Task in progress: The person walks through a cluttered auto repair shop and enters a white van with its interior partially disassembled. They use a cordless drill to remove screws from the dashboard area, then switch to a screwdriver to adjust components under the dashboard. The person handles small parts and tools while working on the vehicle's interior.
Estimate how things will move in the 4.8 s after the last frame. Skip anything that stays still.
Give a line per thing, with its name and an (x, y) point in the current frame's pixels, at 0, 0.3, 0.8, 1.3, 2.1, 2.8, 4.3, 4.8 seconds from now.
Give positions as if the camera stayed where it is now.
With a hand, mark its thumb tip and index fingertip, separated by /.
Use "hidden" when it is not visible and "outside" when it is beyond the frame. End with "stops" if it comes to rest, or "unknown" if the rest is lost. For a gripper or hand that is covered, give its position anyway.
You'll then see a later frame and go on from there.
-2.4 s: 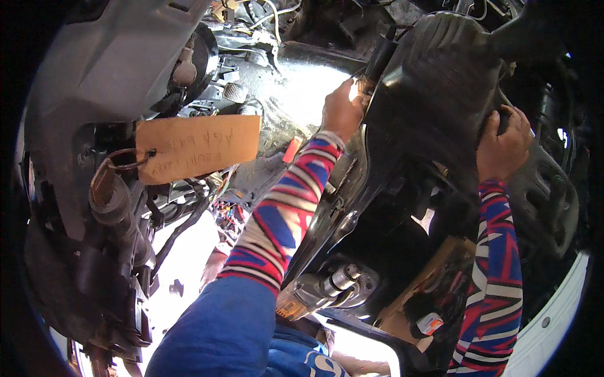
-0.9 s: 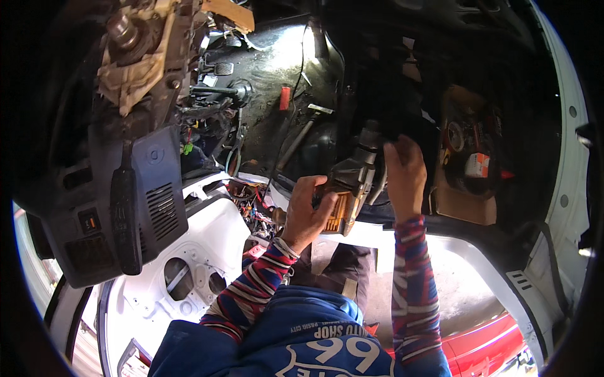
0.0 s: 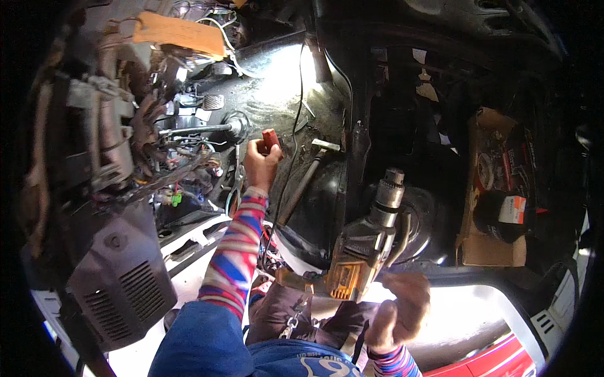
red drill bit case body: (270, 138) (340, 259) (404, 335) (328, 350) (379, 346) (402, 339) (415, 360) outside
red drill bit case cap: (268, 148) (309, 252) (377, 346) (333, 328) (234, 359) (332, 362) outside outside
left hand: (277, 146)/(267, 144) (326, 274)/(316, 243) (364, 368)/(363, 348) (318, 354)/(347, 331) outside (347, 358)/(395, 327) outside outside
right hand: (383, 301)/(392, 279) (337, 282)/(345, 244) (409, 360)/(382, 327) (314, 369)/(307, 334) outside/(351, 339) outside/(449, 310) (486, 358)/outside outside

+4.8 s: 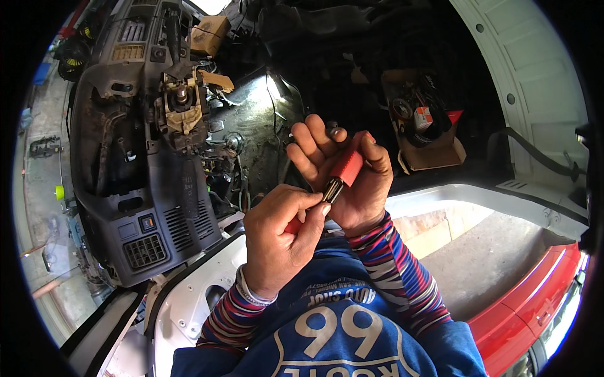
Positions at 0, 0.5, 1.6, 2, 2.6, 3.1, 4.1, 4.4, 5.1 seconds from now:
yellow and grey electric drill: (336, 150) (336, 150) (336, 150) (336, 150) (336, 150) (336, 150) (336, 150) (336, 150) (331, 178)
red drill bit case body: (350, 161) (339, 165) (354, 178) (351, 183) (358, 182) (351, 186) (325, 211) (315, 212) hidden
red drill bit case cap: (294, 224) (281, 218) (266, 209) (275, 207) (285, 207) (288, 214) (301, 194) (300, 203) hidden
thin drill bit: hidden (311, 186) (310, 182) (316, 186) (323, 186) (267, 178) (259, 150) hidden hidden
left hand: (321, 205)/(319, 197) (295, 193)/(296, 184) (290, 195)/(293, 185) (311, 198)/(306, 197) (316, 200)/(313, 200) (266, 166)/(274, 169) (261, 156)/(275, 154) (285, 176)/(294, 179) (280, 138)/(282, 139)
right hand: (373, 135)/(344, 137) (356, 140)/(336, 149) (337, 176)/(324, 170) (326, 183)/(317, 179) (344, 178)/(337, 186) (363, 161)/(342, 173) (335, 180)/(312, 196) (314, 201)/(305, 215) (332, 141)/(343, 133)

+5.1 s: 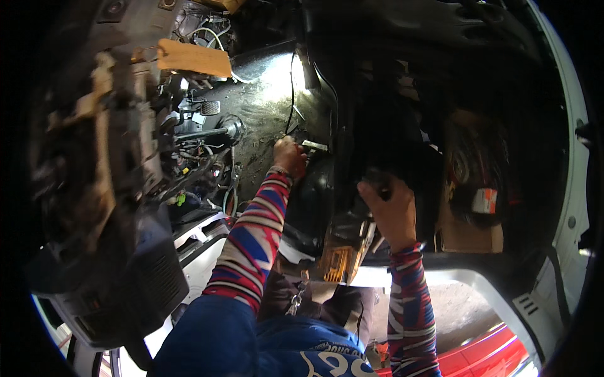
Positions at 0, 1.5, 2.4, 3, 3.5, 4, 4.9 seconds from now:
thin drill bit: hidden (369, 148) (376, 162) (379, 162) (376, 162) (380, 162) (383, 161)
left hand: (291, 138)/(293, 139) (370, 153)/(370, 150) (376, 168)/(371, 169) (376, 168)/(371, 168) (370, 161)/(369, 167) (381, 163)/(374, 166) (384, 163)/(377, 164)
right hand: (363, 188)/(380, 177) (357, 192)/(371, 178) (388, 185)/(401, 169) (361, 190)/(369, 181) (360, 196)/(374, 188) (354, 193)/(372, 189) (361, 190)/(378, 186)

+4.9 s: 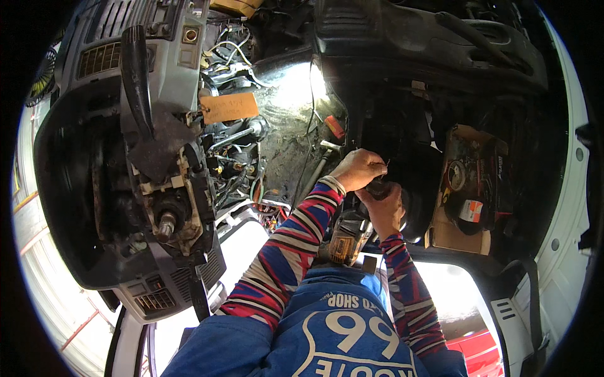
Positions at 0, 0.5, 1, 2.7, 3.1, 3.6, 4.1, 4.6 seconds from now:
right hand: (366, 190)/(382, 186) (361, 189)/(375, 184) (361, 191)/(373, 188) (360, 198)/(373, 188) (362, 194)/(379, 183) (361, 196)/(373, 185) (355, 197)/(374, 189) (363, 194)/(378, 183)

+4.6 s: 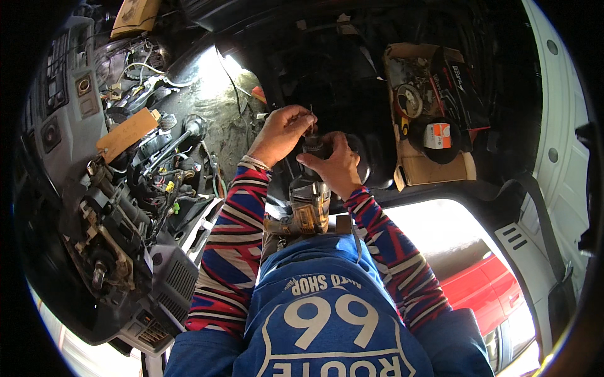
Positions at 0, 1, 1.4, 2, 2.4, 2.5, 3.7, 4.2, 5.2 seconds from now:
metal hammer: (261, 119) (261, 119) (261, 119) (261, 119) (261, 119) (261, 119) (261, 119) (261, 119) (259, 150)
L-shaped metal socket wrench: hidden hidden hidden hidden hidden hidden (321, 152) (320, 138) (351, 173)
left hand: (312, 119)/(312, 123) (309, 119)/(312, 119) (311, 117)/(312, 120) (314, 118)/(313, 122) (314, 119)/(313, 123) (313, 119)/(312, 123) (333, 134)/(304, 139) (325, 128)/(309, 130) (265, 156)/(256, 151)
right hand: (309, 154)/(324, 137) (303, 155)/(322, 136) (298, 155)/(319, 138) (300, 156)/(319, 141) (300, 154)/(319, 141) (301, 153)/(320, 140) (302, 166)/(325, 150) (303, 150)/(321, 134) (338, 183)/(352, 162)

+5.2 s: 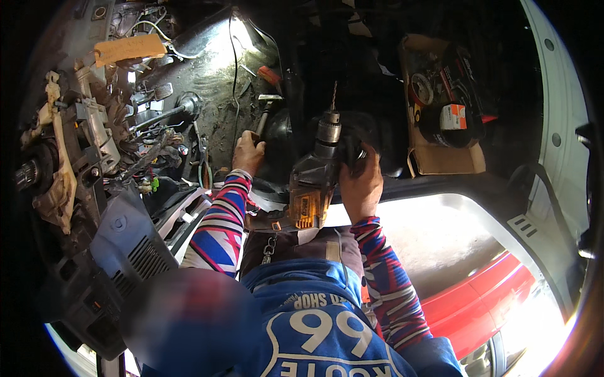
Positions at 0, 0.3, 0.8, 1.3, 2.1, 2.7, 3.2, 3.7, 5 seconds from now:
metal hammer: (263, 120) (261, 120) (248, 102) (322, 79) (314, 59) (353, 52) (319, 59) (320, 37) (303, 49)
L-shaped metal socket wrench: (360, 158) (383, 142) (327, 103) (331, 113) (334, 108) (325, 115) (334, 110) (326, 116) (322, 115)
left hand: (262, 141)/(253, 135) (258, 139)/(247, 137) (260, 141)/(261, 130) (305, 134)/(296, 79) (300, 118)/(287, 63) (325, 118)/(316, 49) (305, 113)/(288, 53) (297, 109)/(280, 37) (295, 111)/(279, 71)
right hand: (345, 168)/(362, 147) (365, 154)/(373, 143) (320, 101)/(319, 93) (321, 116)/(323, 105) (328, 110)/(325, 105) (321, 117)/(322, 106) (323, 115)/(323, 107) (323, 120)/(321, 107) (320, 116)/(316, 107)

